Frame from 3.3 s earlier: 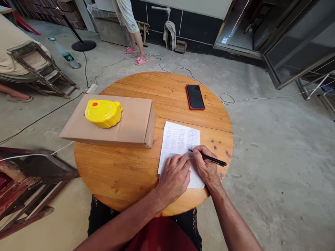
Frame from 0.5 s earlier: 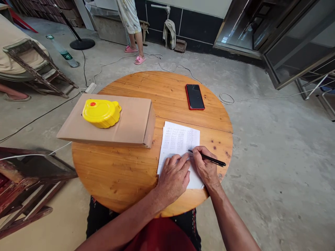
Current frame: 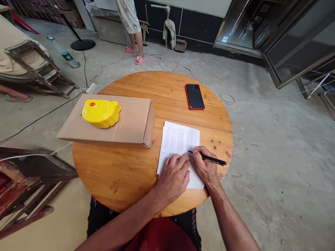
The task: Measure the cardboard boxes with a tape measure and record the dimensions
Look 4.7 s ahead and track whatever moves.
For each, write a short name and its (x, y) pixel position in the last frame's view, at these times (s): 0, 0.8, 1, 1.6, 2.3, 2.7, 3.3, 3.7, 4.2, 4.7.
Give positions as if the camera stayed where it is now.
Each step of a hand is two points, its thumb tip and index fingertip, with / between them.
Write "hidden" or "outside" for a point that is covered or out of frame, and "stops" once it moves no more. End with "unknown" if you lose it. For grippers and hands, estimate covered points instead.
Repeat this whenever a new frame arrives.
black pen: (207, 158) (210, 158) (209, 158) (208, 157) (214, 158) (212, 158) (210, 158) (210, 158) (218, 156) (212, 156)
right hand: (195, 150)/(193, 154) (198, 150)/(196, 154) (197, 150)/(195, 154) (197, 150)/(195, 154) (202, 150)/(199, 154) (199, 150)/(197, 153) (199, 150)/(196, 154) (199, 150)/(196, 154) (206, 147)/(203, 151) (204, 148)/(202, 142)

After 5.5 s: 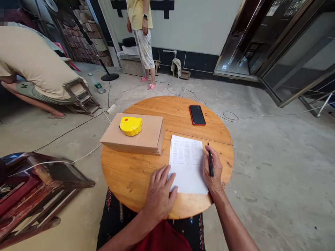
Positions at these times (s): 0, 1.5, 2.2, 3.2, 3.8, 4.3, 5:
black pen: (210, 161) (191, 156) stops
yellow tape measure: (131, 125) (131, 125) (131, 126) (189, 160) (163, 212) (161, 230) (177, 249)
cardboard box: (134, 134) (134, 134) (126, 135) (131, 152) stops
left hand: (174, 186)/(176, 176) (176, 191)/(178, 175) (107, 137)/(111, 131) (110, 180)/(101, 169) (141, 208)/(150, 198) (148, 225)/(140, 226) unknown
right hand: (207, 157)/(207, 148) (202, 171)/(204, 162) (124, 134)/(131, 118) (195, 165)/(188, 152) (167, 240)/(156, 196) outside/(153, 212) outside/(161, 244)

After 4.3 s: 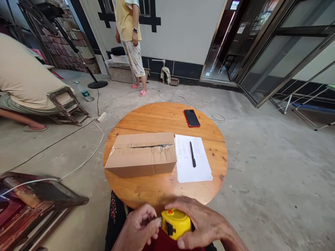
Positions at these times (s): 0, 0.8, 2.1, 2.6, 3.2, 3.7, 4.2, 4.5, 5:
yellow tape measure: (176, 223) (192, 236) (183, 137) (180, 132) (191, 135) (190, 136) (191, 136) (191, 136) (198, 136)
cardboard box: (141, 154) (141, 154) (143, 157) (143, 156) (143, 155) (143, 156) (144, 156) (149, 156) (145, 155)
right hand: outside/(165, 209) outside/(177, 236) (170, 136)/(164, 139) (169, 132)/(164, 137) (186, 133)/(176, 137) (183, 138)/(175, 140) (180, 138)/(175, 141) (181, 137)/(175, 140) (194, 136)/(183, 138)

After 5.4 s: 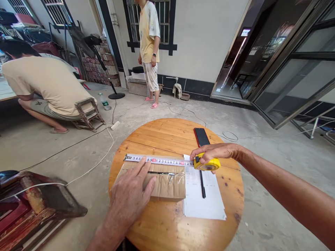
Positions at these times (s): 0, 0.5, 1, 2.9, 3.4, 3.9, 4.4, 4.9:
yellow tape measure: (207, 162) (206, 163) (202, 163) outside outside (164, 235) (163, 220) (160, 226)
cardboard box: (152, 179) (153, 181) (151, 181) (149, 168) (147, 161) (155, 154) (151, 156) (151, 156)
left hand: (151, 176)/(149, 162) (149, 187)/(151, 175) (150, 194)/(152, 183) (133, 184)/(132, 176) (132, 156)/(134, 147) (148, 139)/(152, 137) (131, 168)/(132, 159) (134, 170)/(133, 160)
right hand: (203, 164)/(192, 164) (201, 163)/(191, 164) (200, 164)/(192, 165) (176, 248)/(170, 241) unknown

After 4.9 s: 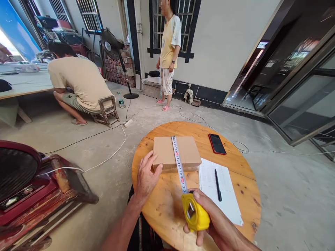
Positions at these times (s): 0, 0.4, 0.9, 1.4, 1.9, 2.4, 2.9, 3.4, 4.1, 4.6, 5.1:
black pen: (218, 185) (218, 185) (218, 185) (218, 185) (218, 185) (218, 185) (218, 185) (218, 179) (288, 229) (274, 212) (234, 189)
yellow tape measure: (195, 212) (199, 215) outside (198, 232) (197, 182) (175, 149) stops
cardboard box: (176, 153) (176, 153) (176, 153) (176, 153) (176, 153) (176, 153) (167, 155) stops
left hand: (159, 164)/(158, 155) (157, 162)/(156, 154) (160, 159)/(158, 155) (183, 209)/(180, 202) (163, 203)/(166, 197) (152, 186)/(149, 174) (155, 169)/(147, 157) (185, 218)/(188, 211) (205, 218)/(210, 205) (205, 217)/(208, 206) (208, 223)/(210, 210)
right hand: (193, 190)/(185, 197) (197, 197)/(189, 196) outside/(207, 247) outside/(190, 212) (192, 194)/(188, 168) (186, 150)/(189, 140) (192, 174)/(192, 162) (219, 185)/(220, 189) (276, 223)/(273, 218) (264, 202)/(262, 206) (223, 183)/(219, 184)

